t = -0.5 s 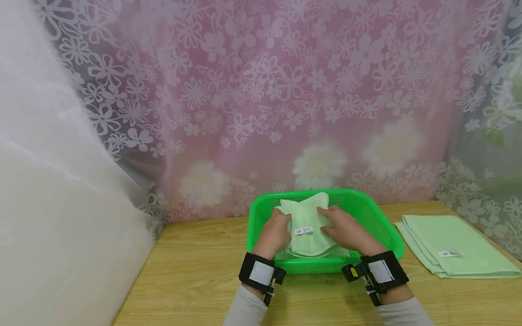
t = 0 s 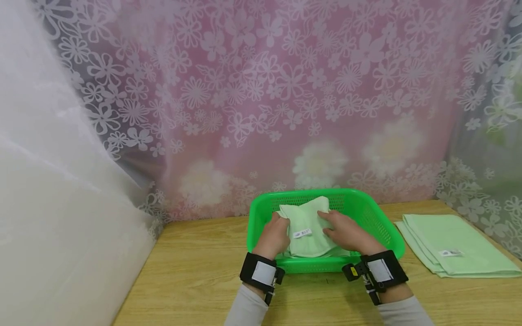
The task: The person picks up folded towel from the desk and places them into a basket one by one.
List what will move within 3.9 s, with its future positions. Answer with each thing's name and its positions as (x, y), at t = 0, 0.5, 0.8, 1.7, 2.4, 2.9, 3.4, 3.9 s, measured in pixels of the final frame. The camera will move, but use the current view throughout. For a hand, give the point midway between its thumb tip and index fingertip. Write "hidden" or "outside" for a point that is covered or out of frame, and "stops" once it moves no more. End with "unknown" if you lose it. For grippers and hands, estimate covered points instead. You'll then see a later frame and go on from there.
left hand: (288, 236) (286, 237) (288, 236) (312, 242) (311, 242) (308, 230) (300, 218) (309, 220)
right hand: (323, 222) (333, 227) (331, 227) (322, 238) (322, 236) (321, 227) (321, 218) (330, 215)

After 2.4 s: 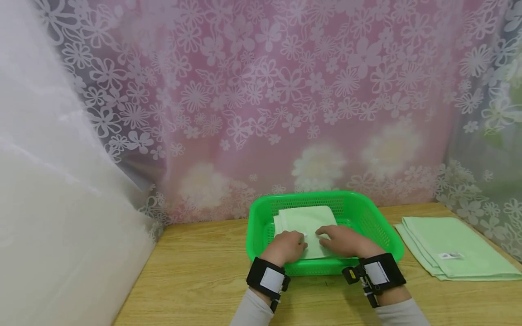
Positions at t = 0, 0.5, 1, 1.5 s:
left hand: (310, 244) (307, 232) (299, 220) (307, 222)
right hand: (321, 238) (320, 229) (319, 220) (329, 217)

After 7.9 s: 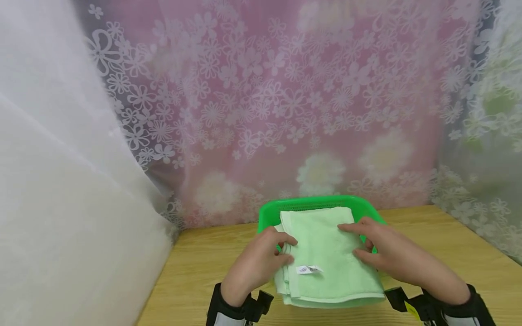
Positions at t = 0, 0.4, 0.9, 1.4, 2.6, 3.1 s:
folded light green towel: (328, 256) (325, 253) (317, 226) (315, 216) (313, 228) hidden
left hand: (299, 254) (298, 250) (295, 221) (297, 213) (294, 232) unknown
right hand: (346, 242) (344, 238) (337, 211) (335, 205) (333, 223) unknown

